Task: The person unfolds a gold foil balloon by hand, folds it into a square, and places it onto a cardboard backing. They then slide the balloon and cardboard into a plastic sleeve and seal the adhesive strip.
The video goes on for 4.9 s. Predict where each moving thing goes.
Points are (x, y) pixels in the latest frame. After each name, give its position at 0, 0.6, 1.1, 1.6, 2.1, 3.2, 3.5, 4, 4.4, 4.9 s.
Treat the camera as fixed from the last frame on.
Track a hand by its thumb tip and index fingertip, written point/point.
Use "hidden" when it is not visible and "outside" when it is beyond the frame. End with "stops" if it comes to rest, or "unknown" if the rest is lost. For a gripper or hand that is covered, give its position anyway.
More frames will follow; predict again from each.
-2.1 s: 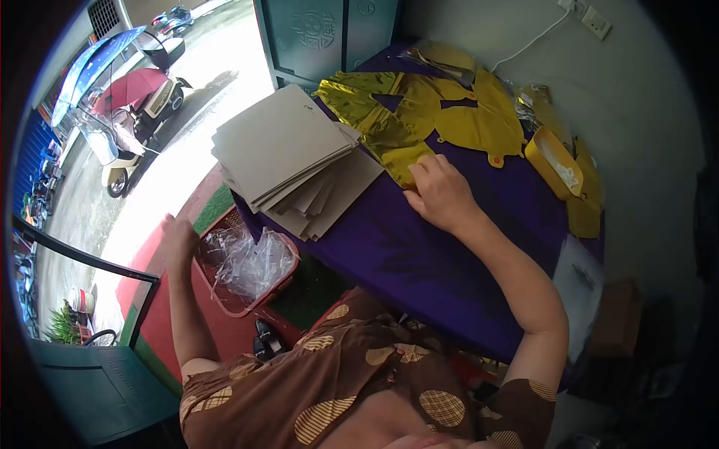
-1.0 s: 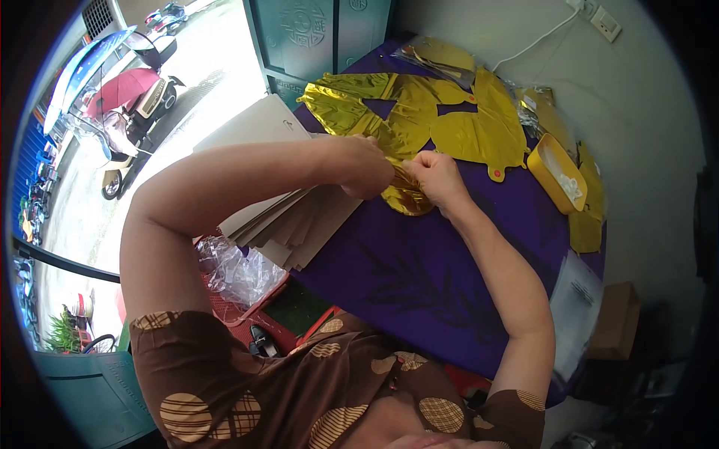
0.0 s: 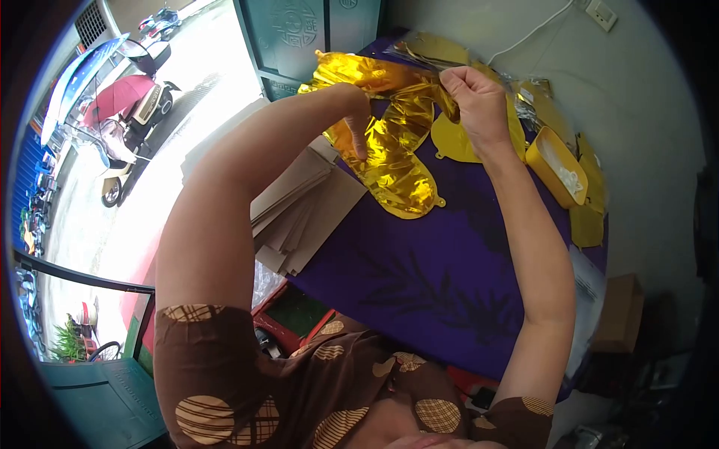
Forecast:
gold foil letter A balloon: (399, 81) (427, 92) (402, 115) (562, 56) (646, 191) (454, 261) (489, 257) (467, 285) (454, 279) (452, 266)
stack of gold foil letter A balloons: (388, 146) (388, 146) (388, 146) (388, 146) (388, 146) (388, 146) (388, 146) (388, 146) (388, 146) (390, 126)
left hand: (362, 156)/(363, 128) (358, 160)/(374, 120) (358, 161)/(377, 110) (363, 162)/(379, 98) (358, 159)/(382, 95) (448, 212)/(446, 216) (470, 190)/(471, 196) (450, 236)/(446, 239) (428, 236)/(415, 240) (378, 79)/(383, 71)
right hand: (442, 74)/(437, 79) (514, 125)/(514, 102) (381, 177)/(390, 142) (658, 91)/(651, 90) unknown

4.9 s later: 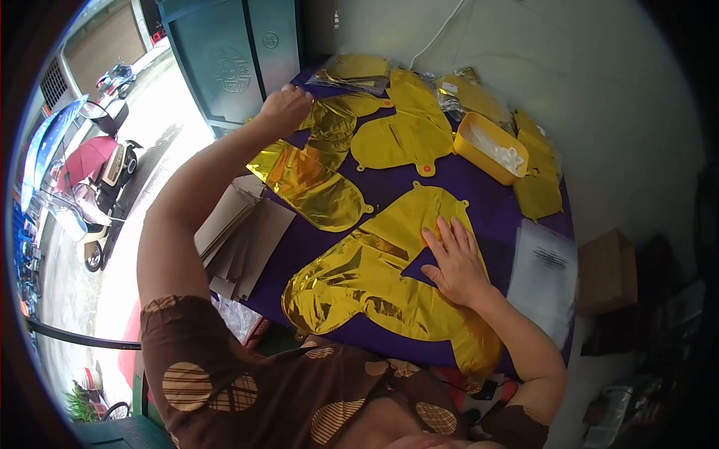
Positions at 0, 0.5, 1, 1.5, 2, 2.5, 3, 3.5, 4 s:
left hand: (296, 112)/(300, 103) (321, 114)/(330, 106) (334, 97)/(333, 93) (341, 91)/(336, 78) (368, 170)/(366, 151) (383, 131)/(384, 128) (367, 111)/(376, 133) (368, 130)/(381, 140) (382, 132)/(386, 142)
right hand: (421, 269)/(429, 232) (419, 268)/(428, 232) (420, 268)/(428, 232) (422, 269)/(429, 231) (435, 238)/(440, 208) (397, 145)/(402, 128) (397, 129)/(400, 134) (395, 122)/(394, 130) (396, 132)/(397, 130)

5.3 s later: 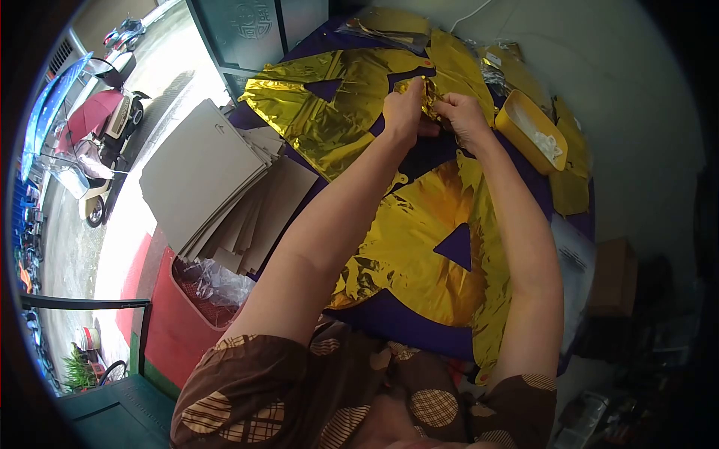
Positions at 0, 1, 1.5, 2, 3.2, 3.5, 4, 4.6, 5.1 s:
gold foil number 1 balloon: (443, 90) (486, 63) (517, 56) (602, 82) (439, 263) (432, 276) (447, 271) (442, 267) (438, 272)
left hand: (418, 98)/(421, 103) (458, 108)/(464, 96) (470, 108)/(456, 97) (481, 101)/(458, 90) (385, 286)/(389, 280) (358, 289)/(370, 277) (376, 280)/(388, 267) (365, 271)/(377, 259) (360, 279)/(367, 270)
right hand: (432, 104)/(435, 112) (515, 50)/(512, 49) (574, 41)/(572, 39) unknown

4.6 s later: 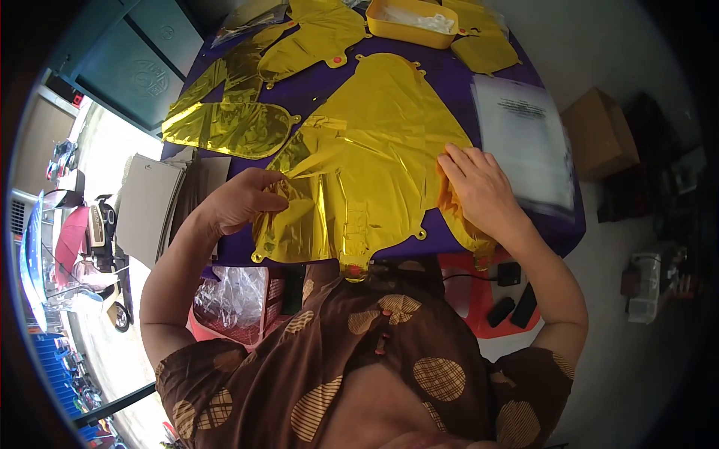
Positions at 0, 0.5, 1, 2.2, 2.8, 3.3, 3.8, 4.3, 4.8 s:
gold foil number 1 balloon: (357, 168) (352, 174) (349, 174) (348, 172) (390, 173) stops
gold foil number 1 balloon: (481, 39) (481, 39) (481, 39) (481, 39) (481, 39) (481, 39) (476, 23) (475, 25) (481, 36)
left hand: (285, 207)/(299, 194) (282, 214)/(292, 206) (277, 212)/(289, 201) (280, 212)/(291, 203) (270, 158)/(250, 140) (435, 88)/(433, 83) (460, 91)/(457, 77) (473, 79)/(472, 62) (483, 80)/(473, 67)
right hand: (460, 181)/(447, 157) (460, 181)/(447, 157) (461, 180)/(448, 156) (426, 192)/(418, 171) (423, 190)/(419, 164) (469, 73)/(475, 69) (465, 51)/(474, 50) (476, 31)/(487, 36) (494, 25)/(494, 29)

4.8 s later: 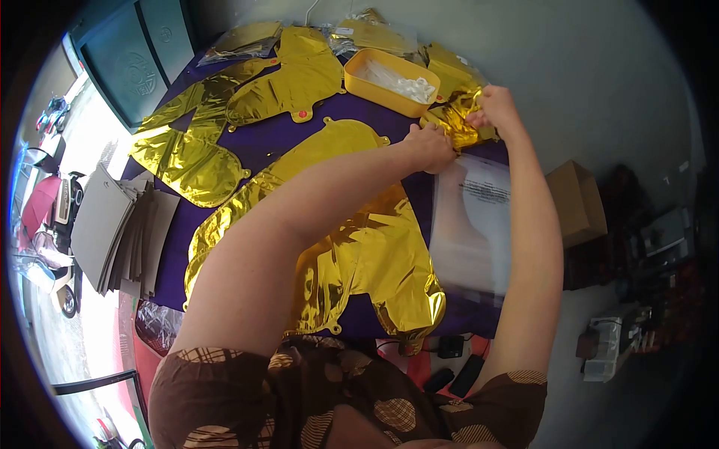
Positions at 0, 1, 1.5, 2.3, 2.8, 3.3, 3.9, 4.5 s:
gold foil number 1 balloon: (461, 107) (580, 60) (583, 86) (365, 239) (316, 207) (236, 262) (258, 265) (262, 261)
left hand: (450, 157)/(443, 141) (459, 158)/(443, 142) (507, 103)/(491, 145) (417, 139)/(424, 123) (298, 159)/(341, 125) (201, 253)/(206, 251) (230, 273)/(231, 272) (230, 259)/(230, 263)
right hand: (476, 97)/(474, 101) (638, 46)/(640, 48) (654, 55)/(656, 60) (329, 368)/(351, 320) (518, 109)/(446, 83) (424, 117)/(393, 109) (361, 191)/(352, 203) (377, 191)/(370, 197)

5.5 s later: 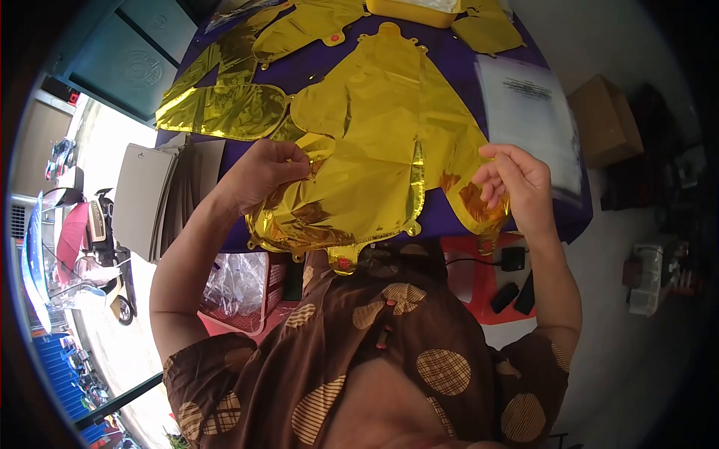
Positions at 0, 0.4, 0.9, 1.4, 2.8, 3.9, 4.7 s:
gold foil number 1 balloon: (362, 152) (362, 149) (359, 152) (359, 153) (350, 156) (343, 157) (343, 157)
left hand: (308, 170)/(309, 173) (310, 173)/(309, 176) (312, 175)/(306, 181) (314, 177)/(311, 180) (310, 176)/(309, 178) (244, 243)/(238, 242) (250, 198)/(251, 187)
right hand: (499, 155)/(481, 153) (488, 159)/(472, 158) (419, 169)/(418, 147) (380, 176)/(381, 140) (354, 207)/(355, 139) (356, 209)/(349, 144) (354, 211)/(350, 144)

